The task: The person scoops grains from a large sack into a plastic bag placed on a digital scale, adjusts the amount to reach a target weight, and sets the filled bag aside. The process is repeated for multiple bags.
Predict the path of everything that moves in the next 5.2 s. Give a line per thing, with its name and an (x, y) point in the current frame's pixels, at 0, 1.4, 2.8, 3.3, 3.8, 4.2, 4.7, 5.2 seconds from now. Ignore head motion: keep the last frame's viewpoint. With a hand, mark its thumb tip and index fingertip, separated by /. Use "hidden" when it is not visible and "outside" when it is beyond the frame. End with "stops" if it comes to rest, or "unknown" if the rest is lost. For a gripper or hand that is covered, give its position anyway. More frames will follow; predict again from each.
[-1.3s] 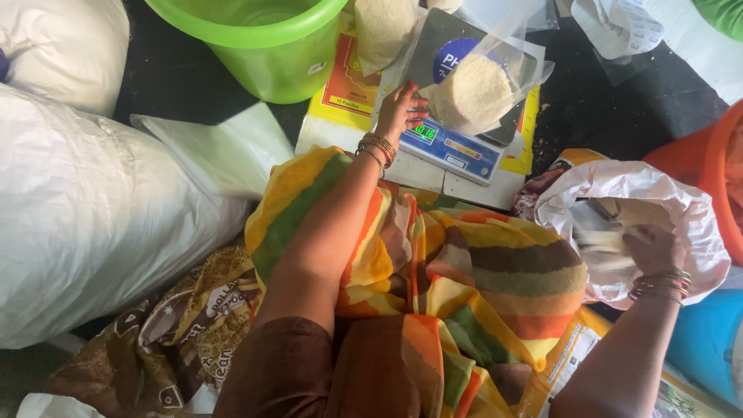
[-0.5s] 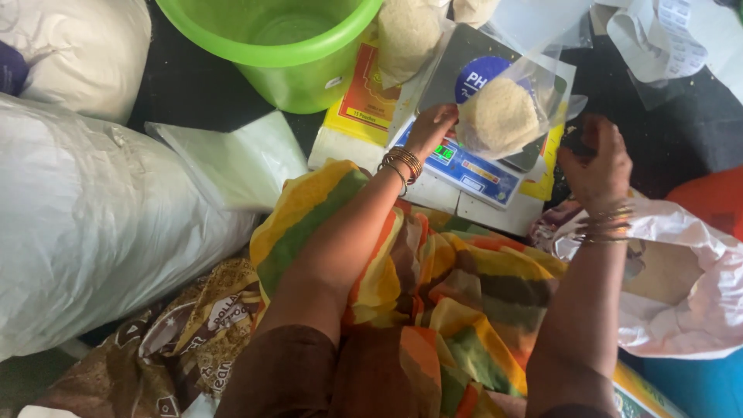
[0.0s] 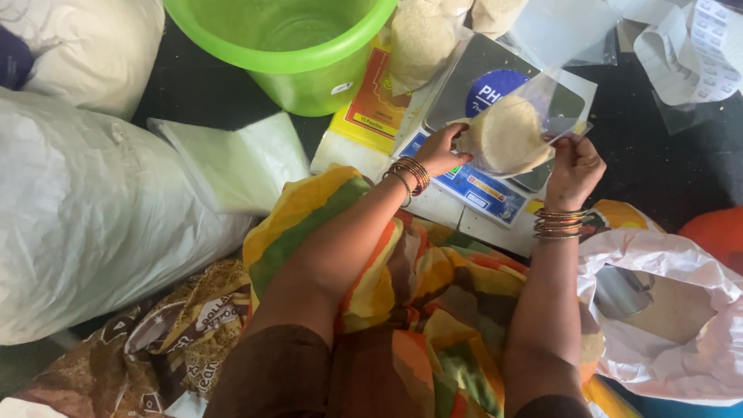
clear plastic bag of grain: (509, 134) (582, 215) (501, 119) (501, 119) (492, 124) (499, 123) stops
left hand: (471, 159)/(468, 125) (479, 186)/(493, 148) (443, 69)/(455, 64) (446, 83)/(453, 84) (445, 92)/(454, 102) (446, 89)/(456, 97) (436, 80)/(443, 82) (431, 82)/(437, 90)
right hand: (562, 141)/(557, 140) (691, 209)/(676, 204) (643, 155)/(660, 141) (619, 140)/(610, 124) (475, 137)/(477, 102) (520, 107)/(519, 99) (671, 184)/(662, 178) (700, 299)/(696, 292)

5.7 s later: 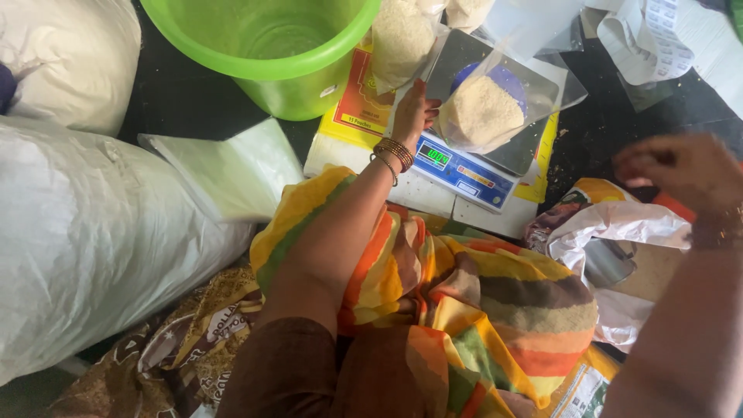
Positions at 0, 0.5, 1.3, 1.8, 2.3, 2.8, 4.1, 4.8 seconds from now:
clear plastic bag of grain: (482, 111) (482, 111) (482, 111) (491, 119) (390, 95) (390, 46) (409, 47) (409, 47)
left hand: (419, 81)/(425, 84) (421, 80)/(430, 82) (368, 46)/(371, 39) (290, 45)/(285, 35) (311, 39)/(301, 28) (335, 33)/(325, 20) (427, 164)/(423, 149) (271, 165)/(273, 157)
right hand: (636, 164)/(624, 157) (611, 58)/(591, 52) (576, 156)/(594, 95) (533, 113)/(539, 109) (427, 12)/(425, 28) outside (456, 230)/(456, 220) (464, 221)/(463, 215)

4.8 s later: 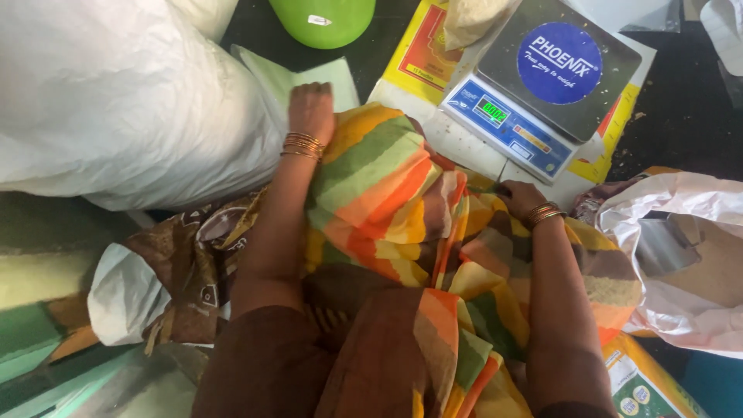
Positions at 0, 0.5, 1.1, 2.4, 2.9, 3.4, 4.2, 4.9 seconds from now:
clear plastic bag of grain: hidden hidden hidden hidden hidden (273, 84) (511, 123) (514, 133)
left hand: (327, 101)/(330, 94) (301, 113)/(284, 90) (282, 85)/(267, 63) (297, 113)/(279, 110) (278, 102)/(279, 108) (244, 55)/(239, 69) (508, 162)/(504, 162) (518, 163)/(505, 164)
right hand: (498, 194)/(499, 189) (504, 196)/(497, 188) (501, 197)/(493, 192) (496, 202)/(490, 194) (495, 202)/(489, 193) (496, 197)/(489, 192) (551, 158)/(528, 158) (531, 162)/(516, 159)

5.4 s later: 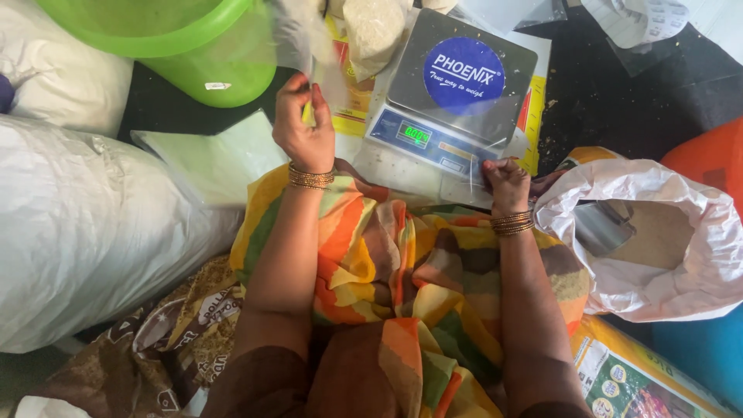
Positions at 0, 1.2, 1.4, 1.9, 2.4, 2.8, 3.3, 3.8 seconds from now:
clear plastic bag of grain: (459, 176) (502, 160) (468, 181) (436, 183) (434, 178) (438, 189) (435, 176) (438, 189)
steel scooping mug: (601, 228) (601, 228) (601, 228) (601, 228) (601, 228) (595, 225) (645, 224) (659, 241)
empty clear plastic bag: (304, 52) (271, 112) stops
left hand: (314, 89)/(307, 94) (458, 195)/(449, 143) (461, 200)/(470, 157) (413, 165)/(415, 164) (419, 170)/(426, 163) (415, 181)/(434, 177) (420, 171)/(428, 148) (416, 182)/(428, 166)
right hand: (488, 163)/(489, 162) (518, 170)/(505, 161) (447, 214)/(457, 210) (455, 196)/(476, 197) (586, 198)/(591, 199) (597, 199)/(630, 196) (605, 214)/(621, 212) (605, 229)/(609, 237)

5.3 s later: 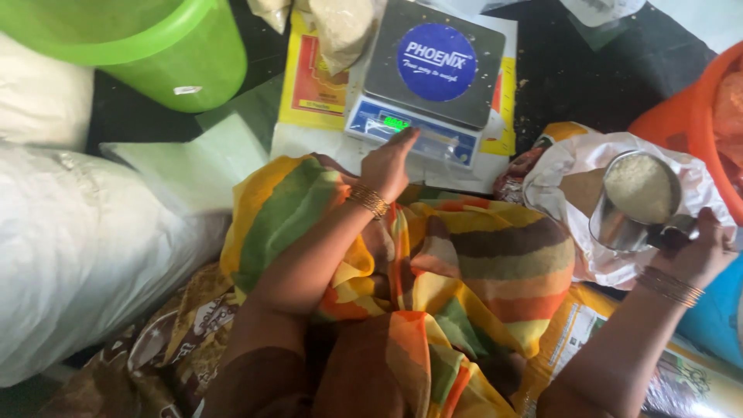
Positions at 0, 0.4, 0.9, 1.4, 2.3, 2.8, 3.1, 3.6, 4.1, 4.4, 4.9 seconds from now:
clear plastic bag of grain: (424, 153) (423, 171) (432, 181) (433, 173) (409, 161) (405, 161) (403, 163) (404, 168) (412, 167) (413, 166) (419, 170)
steel scooping mug: (635, 200) (509, 182) (463, 175) (540, 163) (652, 202) (571, 198) (581, 198) (649, 208) (547, 159) (465, 163) (473, 156)
left hand: (395, 158)/(418, 126) (405, 172)/(422, 146) (421, 189)/(430, 160) (422, 182)/(428, 154) (403, 140)/(411, 112) (402, 149)/(412, 111) (393, 148)/(406, 114) (396, 151)/(409, 116) (403, 167)/(414, 127) stops
right hand: (704, 215)/(708, 214) (567, 185)/(566, 180) (434, 187)/(448, 172) (505, 175)/(530, 168) (584, 191)/(592, 196) (563, 172)/(562, 185) (605, 181)/(602, 185) (724, 226)/(732, 208) (623, 170)/(623, 175) (493, 151)/(499, 151) (403, 169)/(422, 162)

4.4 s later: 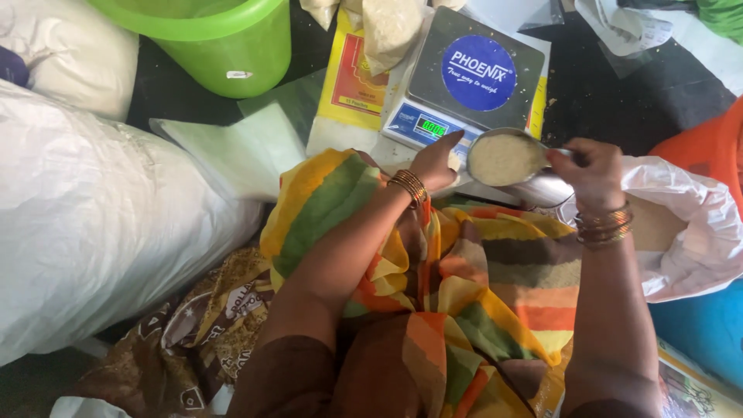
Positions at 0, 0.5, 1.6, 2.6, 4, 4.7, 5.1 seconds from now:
clear plastic bag of grain: (457, 166) (462, 170) (455, 160) (535, 59) (489, 73) (499, 68) (499, 68)
steel scooping mug: (517, 166) (529, 159) (623, 212) stops
left hand: (450, 171)/(461, 130) (449, 167)/(459, 130) (437, 156)/(446, 142) (526, 29)/outside (434, 51)/(440, 50) (418, 31)/(430, 21) (406, 73)/(412, 70)
right hand: (549, 156)/(552, 156) (461, 165)/(478, 161) (478, 186)/(476, 166) (600, 77)/(602, 75) (535, 94)/(524, 84) (561, 106)/(561, 97) (553, 106)/(552, 96)

